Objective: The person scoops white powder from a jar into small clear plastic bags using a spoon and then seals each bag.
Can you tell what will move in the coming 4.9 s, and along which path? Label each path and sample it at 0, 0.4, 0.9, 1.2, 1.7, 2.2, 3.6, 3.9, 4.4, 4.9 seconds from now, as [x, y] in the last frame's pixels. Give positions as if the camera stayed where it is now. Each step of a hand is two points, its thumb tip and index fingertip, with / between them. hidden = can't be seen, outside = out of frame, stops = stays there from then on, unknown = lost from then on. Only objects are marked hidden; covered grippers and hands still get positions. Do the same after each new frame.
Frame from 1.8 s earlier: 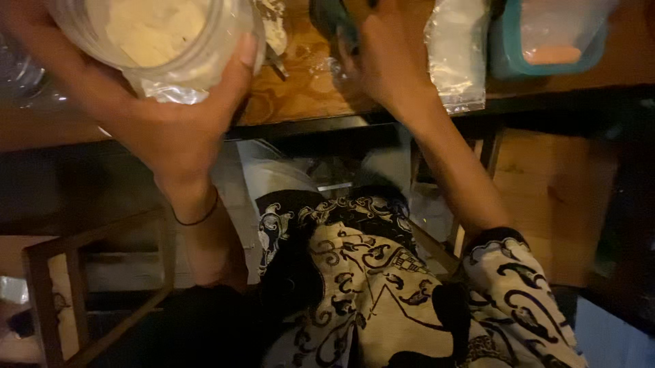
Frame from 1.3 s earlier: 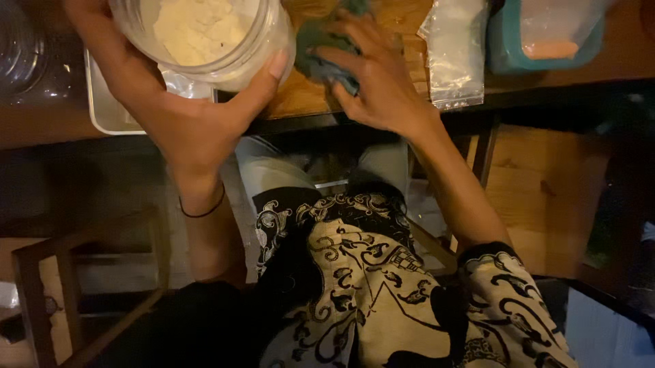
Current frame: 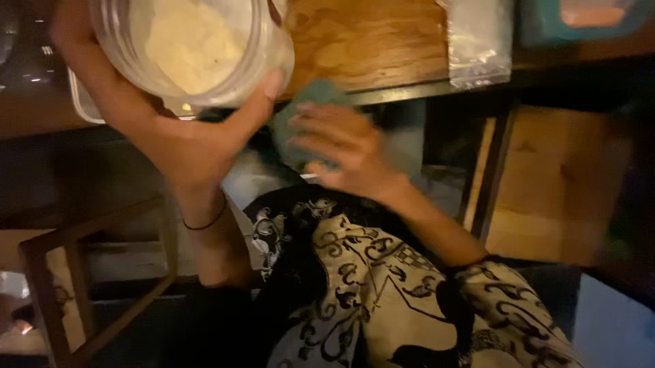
clear jar of white powder: [194, 46] outside outside outside outside stops
green cloth: [307, 123] [359, 161] outside outside outside stops
small clear zip bag: hidden hidden hidden hidden hidden [498, 24] [366, 52] [358, 40] [306, 49] [310, 102]
left hand: [280, 62]/outside [361, 28]/outside outside outside [497, 89]/[510, 58] [473, 70]/[480, 66] [366, 94]/[365, 86] [343, 90]/[347, 74] [329, 94]/[306, 69] [327, 87]/[315, 46]
right hand: [302, 157]/[295, 142] [375, 172]/[368, 151] outside outside [496, 94]/[506, 56] [512, 90]/[543, 55] [371, 76]/[372, 73] [348, 74]/[356, 68] [321, 67]/[320, 71] [330, 81]/[329, 88]

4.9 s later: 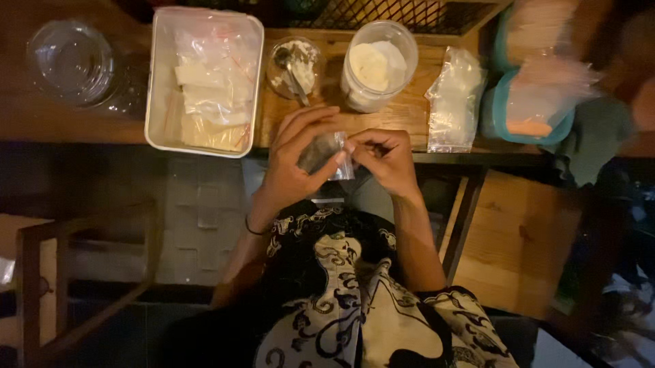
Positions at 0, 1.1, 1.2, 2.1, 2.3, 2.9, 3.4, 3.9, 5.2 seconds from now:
small clear zip bag: [330, 156] [331, 151] [329, 152] [304, 183] [300, 182] [305, 174] [329, 131] [326, 115] [330, 118]
metal spoon: [293, 78] [293, 78] [293, 78] [293, 78] [298, 81] [346, 102] [440, 52] [407, 43] [408, 49]
left hand: [344, 149]/[340, 123] [351, 171]/[344, 123] [351, 170]/[342, 124] [329, 194]/[301, 158] [326, 195]/[297, 157] [335, 191]/[305, 146] [356, 150]/[328, 102] [353, 131]/[329, 80] [358, 134]/[335, 84]
right hand: [345, 143]/[344, 147] [346, 148]/[343, 136] [344, 153]/[341, 136] [311, 126]/[314, 109] [301, 117]/[306, 97] [343, 105]/[336, 97] [461, 52]/[458, 59] [429, 42]/[432, 50] [442, 27]/[440, 48]

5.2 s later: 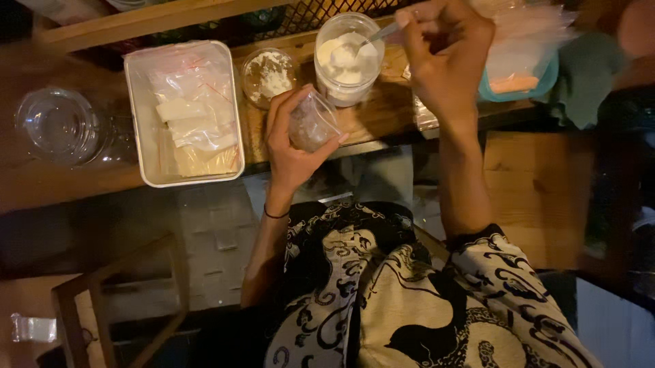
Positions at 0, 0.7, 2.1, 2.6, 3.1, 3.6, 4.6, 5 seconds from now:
metal spoon: [375, 38] [384, 41] [315, 119] [314, 122] [325, 117] [389, 44] [377, 45] [382, 44]
left hand: [345, 131]/[311, 88] [344, 132]/[310, 89] [340, 131]/[297, 95] [333, 129]/[294, 91] [339, 133]/[295, 92] [344, 133]/[309, 92] stops
right hand: [401, 10]/[404, 30] [419, 17]/[422, 29] [340, 107]/[346, 109] [330, 137]/[328, 133] [353, 116]/[353, 119] [431, 31]/[436, 33] [402, 14]/[397, 34] [417, 12]/[423, 43]

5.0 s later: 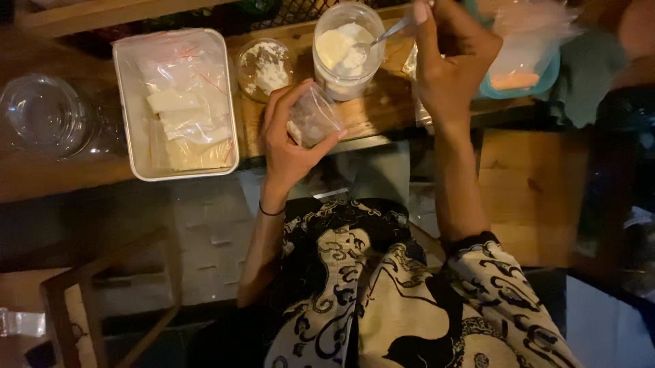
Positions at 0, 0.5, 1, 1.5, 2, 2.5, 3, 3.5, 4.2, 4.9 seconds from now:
metal spoon: [383, 36] [394, 32] [378, 52] [339, 98] [322, 116] [328, 115] [381, 35] [369, 36] [378, 31] [381, 33]
left hand: [343, 129]/[310, 84] [342, 128]/[308, 86] [341, 131]/[305, 91] [341, 130]/[302, 88] [335, 126]/[297, 88] [338, 128]/[298, 88] [339, 128]/[298, 87] [348, 131]/[317, 89] [348, 132]/[320, 89] [346, 131]/[308, 86]
right hand: [419, 3]/[424, 36] [439, 6]/[419, 33] [428, 24]/[415, 43] [370, 76]/[365, 73] [331, 115]/[326, 110] [345, 115]/[342, 110] [407, 45]/[401, 36] [382, 36]/[369, 30] [417, 0]/[445, 55] outside/[422, 31]

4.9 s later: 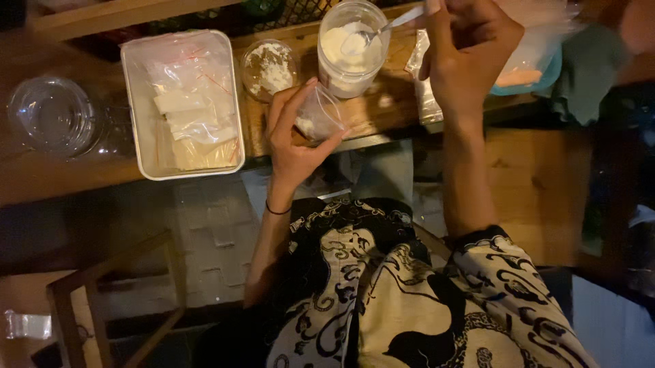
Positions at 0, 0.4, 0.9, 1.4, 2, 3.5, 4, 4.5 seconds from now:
metal spoon: [385, 29] [358, 75] [334, 97] [318, 110] [367, 64] [380, 30] [373, 50] [340, 86]
left hand: [350, 127]/[313, 83] [343, 125]/[309, 87] [344, 123]/[310, 84] [340, 125]/[305, 85] [338, 128]/[305, 86] [339, 117]/[308, 82] [337, 120]/[301, 85] [337, 119]/[293, 79]
right hand: outside/[426, 26] [395, 45]/[391, 49] [352, 90]/[349, 83] [342, 114]/[330, 112] [418, 56]/[407, 60] [422, 10]/[431, 54] [420, 25]/[414, 33] [366, 64]/[367, 61]

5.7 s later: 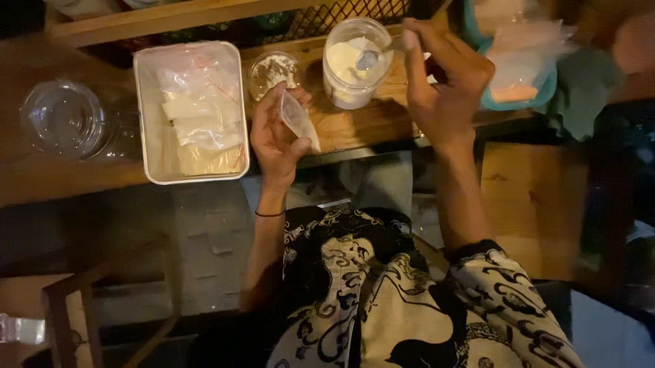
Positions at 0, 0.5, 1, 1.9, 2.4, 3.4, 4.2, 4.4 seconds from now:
small clear zip bag: [299, 120] [302, 120] [307, 119] [314, 130] [311, 125] [309, 128] [277, 143] [294, 136]
metal spoon: [387, 50] [365, 66] [365, 65] [376, 85] [338, 113] [354, 93] hidden hidden
left hand: [313, 145]/[284, 92] [318, 143]/[290, 94] [324, 137]/[292, 95] [342, 140]/[312, 100] [339, 138]/[306, 101] [334, 147]/[292, 110] [246, 141]/[270, 121] [280, 137]/[303, 100]
right hand: [408, 39]/[400, 32] [380, 43]/[372, 47] [378, 44]/[371, 49] [413, 52]/[407, 51] [357, 94]/[352, 88] [402, 105]/[398, 90] [296, 127]/[289, 117] [320, 142]/[304, 124]

